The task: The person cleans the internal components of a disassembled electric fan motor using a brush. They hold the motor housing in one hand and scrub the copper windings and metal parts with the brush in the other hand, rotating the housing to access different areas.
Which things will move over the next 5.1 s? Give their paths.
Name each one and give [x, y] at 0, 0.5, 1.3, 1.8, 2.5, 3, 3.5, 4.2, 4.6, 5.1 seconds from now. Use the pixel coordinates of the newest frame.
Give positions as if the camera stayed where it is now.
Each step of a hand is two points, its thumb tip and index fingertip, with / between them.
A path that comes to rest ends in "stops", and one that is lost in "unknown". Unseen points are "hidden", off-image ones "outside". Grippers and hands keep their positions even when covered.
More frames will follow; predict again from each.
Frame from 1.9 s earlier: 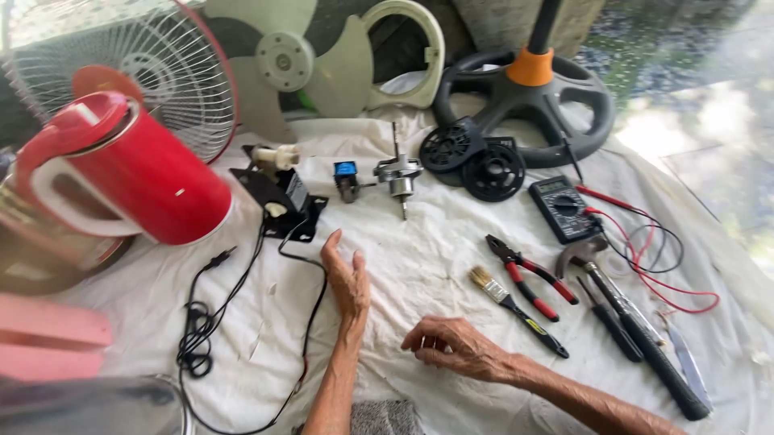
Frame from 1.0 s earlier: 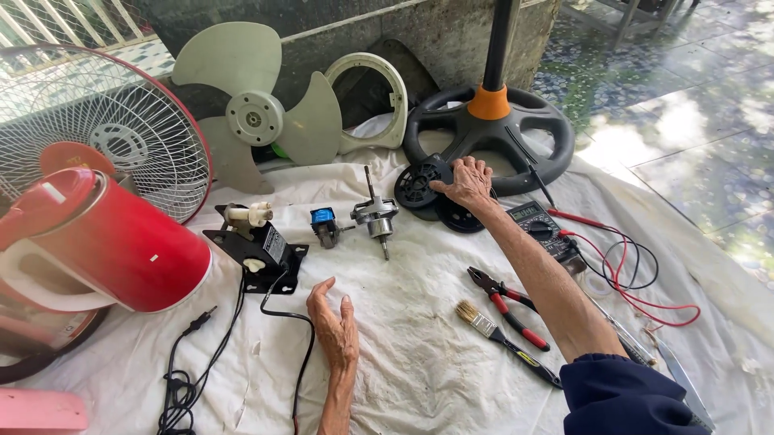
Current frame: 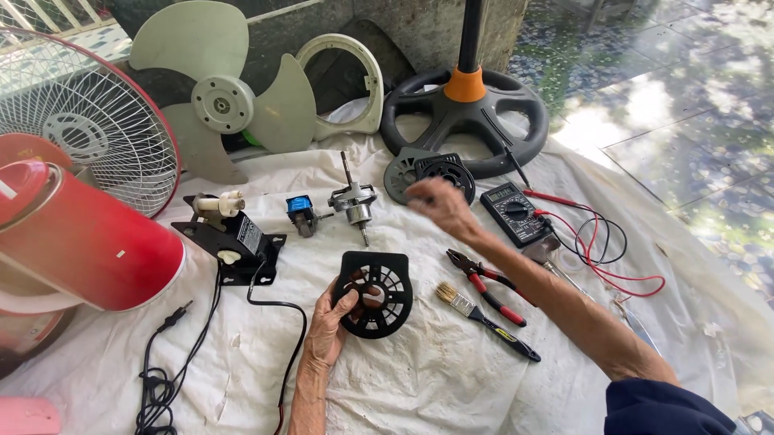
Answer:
black vented motor cover with squared tab: [374, 294] [361, 279] [345, 275] stops
round black motor cover: [447, 178] [429, 202] [402, 274] stops
grey vented motor cover: [405, 174] [405, 174] [412, 175] [414, 183] [404, 228] stops
left hand: [356, 291]/[363, 273] [340, 284]/[341, 266] [311, 281]/[326, 263] stops
right hand: [409, 206]/[405, 196] [433, 206]/[430, 183] [433, 181]/[448, 162] [439, 180]/[438, 172] [469, 275]/[463, 269] [536, 340]/[534, 327] [549, 338]/[545, 321] [646, 311]/[646, 308] [652, 348]/[665, 347] [654, 342]/[658, 336]

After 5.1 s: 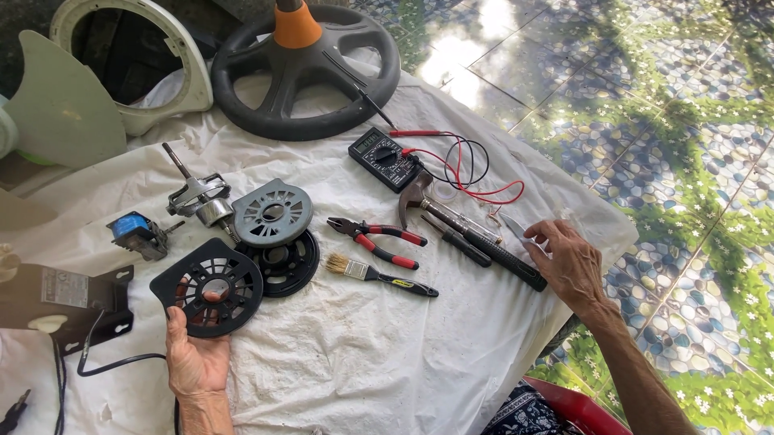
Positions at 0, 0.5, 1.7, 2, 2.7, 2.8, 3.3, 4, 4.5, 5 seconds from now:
black vented motor cover with squared tab: [210, 289] [213, 289] [209, 292] [210, 291] [210, 292] [212, 291] [230, 287] [228, 285] [230, 287] [223, 292]
paintbrush with black handle: [381, 277] [381, 277] [381, 277] [381, 277] [342, 258] [323, 256] [242, 260] [219, 316] [209, 294] [229, 267]
clear tester screwdriver: [467, 224] [479, 222] [399, 217] [398, 228] [392, 223] stops
left hand: [171, 309]/[182, 282] [173, 309]/[183, 283] [178, 307]/[179, 286] [178, 306]/[175, 286] [193, 304]/[182, 283] [195, 303]/[186, 281] [227, 307]/[196, 279] [229, 306]/[196, 281] [229, 309]/[197, 279] [204, 303]/[178, 285]
right hand: [528, 244]/[530, 238] [502, 236]/[506, 228] [407, 229]/[406, 219] [407, 271]/[402, 264] [330, 266]/[322, 263] [310, 265]/[309, 262] [226, 270]/[212, 271] [219, 329]/[204, 336] [216, 303]/[195, 310] [223, 268]/[209, 271]

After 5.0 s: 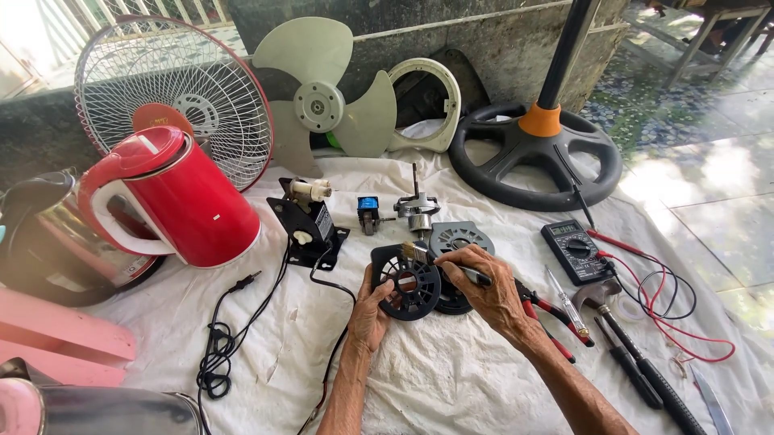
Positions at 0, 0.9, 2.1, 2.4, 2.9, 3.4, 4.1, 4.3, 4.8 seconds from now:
black vented motor cover with squared tab: [405, 282] [398, 281] [393, 279] [391, 277] [397, 281] [385, 276] stops
paintbrush with black handle: [445, 265] [439, 274] [442, 270] [446, 275] [457, 272] [443, 279] [413, 305] stops
left hand: [392, 281]/[379, 259] [384, 279]/[383, 266] [380, 278]/[379, 261] [379, 278]/[377, 263] [382, 282]/[382, 268] [373, 278]/[371, 264] [348, 272]/[377, 263] stops
right hand: [448, 263]/[436, 260] [433, 276]/[424, 264] [436, 267]/[429, 264] [436, 272]/[427, 270] [452, 264]/[443, 264] [435, 277]/[428, 275] [405, 302]/[396, 305] stops

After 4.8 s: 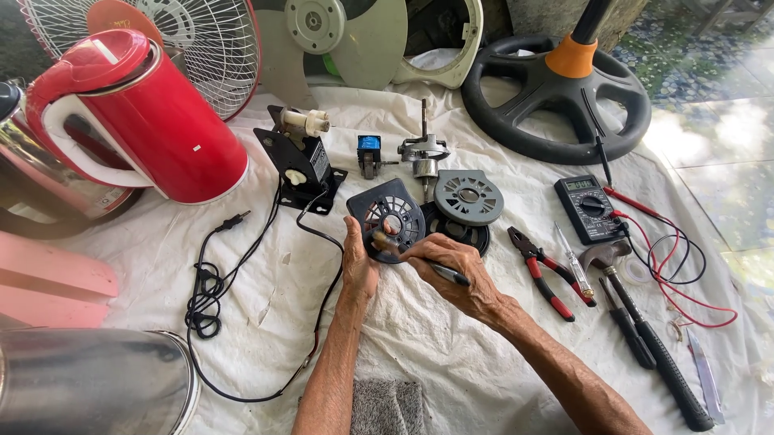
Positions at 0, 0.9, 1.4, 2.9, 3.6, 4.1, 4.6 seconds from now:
black vented motor cover with squared tab: [388, 221] [421, 198] [414, 219] [420, 239] [413, 233] [408, 229] [409, 228]
paintbrush with black handle: [420, 261] [462, 220] [431, 236] [452, 221] [436, 241] [458, 251] [464, 258]
left hand: [348, 217]/[379, 210] [379, 227]/[391, 195] [391, 227]/[412, 215] [403, 238]/[400, 217] [399, 235]/[394, 214] [391, 232]/[386, 214] [393, 231]/[388, 214]
right hand: [410, 258]/[401, 256] [440, 229]/[446, 226] [414, 255]/[409, 234] [447, 223]/[442, 216] [426, 247]/[420, 242] [455, 264]/[454, 263] [457, 251]/[449, 255]

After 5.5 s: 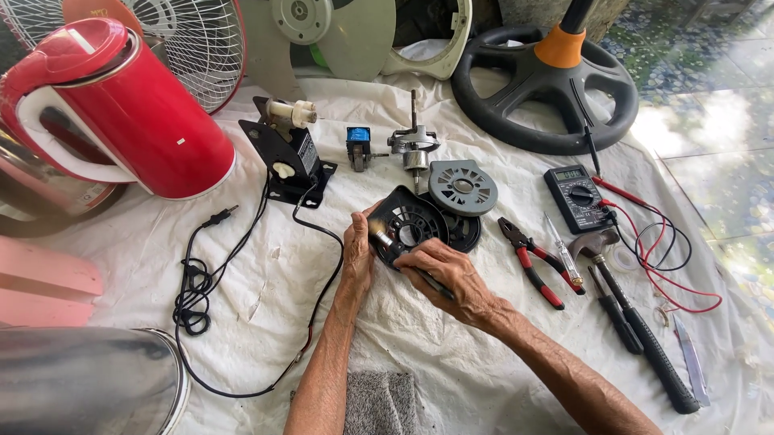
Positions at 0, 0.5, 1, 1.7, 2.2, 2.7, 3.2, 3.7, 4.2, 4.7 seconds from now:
paintbrush with black handle: [410, 260] [439, 224] [441, 224] [415, 271] [422, 242] [415, 235] [417, 241] [426, 267] [440, 229] [421, 239]
left hand: [355, 207]/[384, 198] [370, 216]/[386, 213] [366, 211]/[395, 212] [356, 207]/[387, 199] [337, 214]/[382, 194] [334, 213]/[379, 191] [335, 213]/[378, 194] [341, 209]/[380, 193] [347, 211]/[383, 198] [355, 201]/[385, 202]
right hand: [404, 271]/[393, 266] [441, 223]/[432, 221] [438, 221]/[432, 213] [406, 272]/[396, 269] [421, 239]/[411, 235] [417, 232]/[407, 231] [418, 235]/[407, 237] [424, 267]/[416, 268] [434, 238]/[427, 232] [416, 253]/[407, 242]

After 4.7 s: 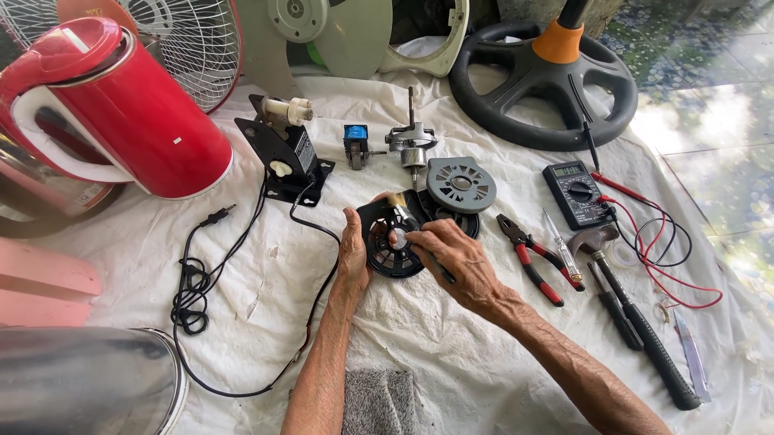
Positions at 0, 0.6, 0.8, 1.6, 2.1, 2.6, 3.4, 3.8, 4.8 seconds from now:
paintbrush with black handle: [420, 237] [411, 240] [410, 238] [429, 234] [426, 230] [468, 242] [453, 252] stops
right hand: [415, 251]/[406, 240] [414, 259]/[401, 251] [415, 255]/[402, 249] [426, 247]/[418, 241] [424, 240]/[424, 241] [465, 257]/[456, 242] [466, 274]/[443, 257] stops

